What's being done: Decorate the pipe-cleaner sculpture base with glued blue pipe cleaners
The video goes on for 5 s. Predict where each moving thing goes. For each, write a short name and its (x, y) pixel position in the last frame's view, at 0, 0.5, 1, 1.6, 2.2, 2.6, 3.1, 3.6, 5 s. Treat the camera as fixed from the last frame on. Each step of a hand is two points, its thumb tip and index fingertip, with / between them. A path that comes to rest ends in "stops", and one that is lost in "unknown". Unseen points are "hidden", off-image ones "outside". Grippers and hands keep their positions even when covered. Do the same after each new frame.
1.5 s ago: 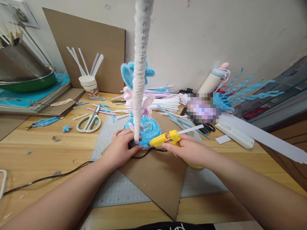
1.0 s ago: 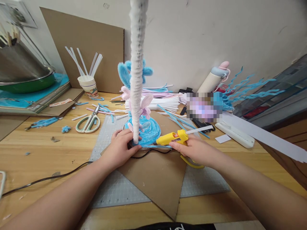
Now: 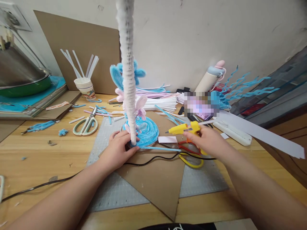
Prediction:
yellow hot glue gun: (187, 128) (198, 131) stops
blue pipe cleaner: (159, 149) (157, 148) (151, 145) (152, 143) (152, 143) (154, 142) (154, 142) (155, 142) (161, 138)
left hand: (137, 147)/(138, 142) (137, 147)/(138, 142) (137, 148)/(138, 142) (139, 146)/(138, 141) (139, 146)/(138, 142) (139, 146)/(138, 141) (118, 148)/(123, 143) (141, 164)/(143, 154) (151, 154)/(153, 150)
right hand: (182, 135)/(188, 139) (177, 142)/(177, 146) (163, 145)/(157, 147) (162, 140)/(159, 145) (163, 138)/(157, 143) (159, 145)/(150, 146) (158, 146)/(149, 147) (158, 146)/(149, 147) (164, 139)/(159, 142)

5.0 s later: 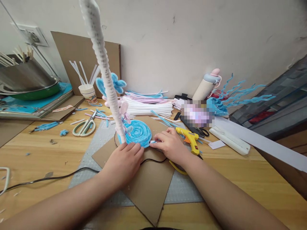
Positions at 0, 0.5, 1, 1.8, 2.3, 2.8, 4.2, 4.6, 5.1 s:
red and yellow handled scissors: (177, 167) (177, 167) (177, 167) (177, 167) (177, 156) hidden (184, 188) (165, 168) (165, 167)
left hand: (141, 157)/(143, 154) (141, 155)/(146, 149) (142, 155)/(148, 146) (139, 155)/(147, 148) (142, 157)/(147, 147) (143, 159)/(147, 146) (143, 158)/(145, 149) stops
right hand: (155, 144)/(150, 146) (157, 139)/(153, 143) (158, 138)/(153, 141) (158, 139)/(153, 141) (178, 147)/(179, 151) unknown

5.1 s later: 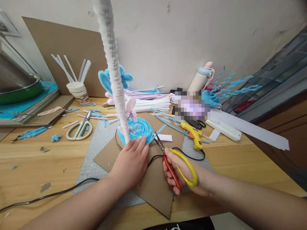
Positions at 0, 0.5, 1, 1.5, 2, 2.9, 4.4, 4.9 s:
red and yellow handled scissors: (172, 161) (172, 164) (174, 166) (173, 160) (167, 160) (166, 156) stops
left hand: (148, 156)/(148, 146) (148, 156)/(149, 145) (148, 156)/(149, 146) (147, 156)/(148, 146) (145, 155)/(147, 148) (145, 156)/(147, 148) (145, 157)/(147, 149) (145, 156)/(146, 152)
right hand: (164, 148)/(166, 170) (161, 153)/(166, 174) (161, 165)/(175, 176) (167, 163)/(177, 159) (160, 162)/(172, 158) (159, 159)/(171, 151) (163, 160)/(171, 157) (160, 161)/(169, 153)

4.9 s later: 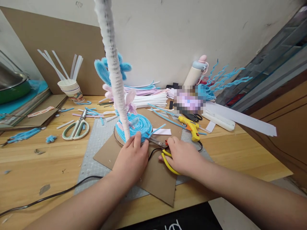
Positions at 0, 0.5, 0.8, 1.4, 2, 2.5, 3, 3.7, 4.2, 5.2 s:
red and yellow handled scissors: (166, 149) (167, 148) (165, 145) (165, 145) (165, 146) (177, 142) (180, 138) stops
left hand: (146, 151)/(147, 147) (145, 150)/(148, 141) (146, 149)/(147, 143) (146, 150)/(147, 141) (146, 149)/(147, 141) (146, 149)/(147, 140) (144, 150)/(148, 140) (144, 150)/(148, 139) (144, 150)/(148, 139) (146, 153)/(148, 150)
right hand: (161, 154)/(169, 146) (161, 152)/(170, 144) (159, 150)/(167, 141) (158, 149)/(167, 142) (158, 149)/(167, 143) (173, 145)/(180, 146) (160, 144)/(148, 139) (157, 144)/(147, 138) (157, 144)/(149, 139) (161, 150)/(147, 138)

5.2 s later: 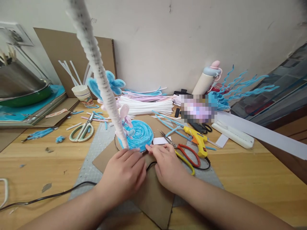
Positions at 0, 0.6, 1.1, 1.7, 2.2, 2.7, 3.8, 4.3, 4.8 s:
pipe-cleaner sculpture with white stem and round blue base: (135, 134) (135, 136) (132, 142) (136, 145) (137, 149) stops
left hand: (141, 166)/(145, 163) (122, 134)/(125, 131) (117, 139)/(111, 140) (133, 146)/(131, 141) (136, 149)/(129, 143) stops
right hand: (159, 163)/(146, 148) (158, 160)/(146, 147) (166, 154)/(154, 144) (160, 152)/(150, 144) (152, 157)/(148, 147) (156, 166)/(149, 167) (156, 167)/(148, 165) (158, 171)/(153, 174) (157, 169)/(151, 171)

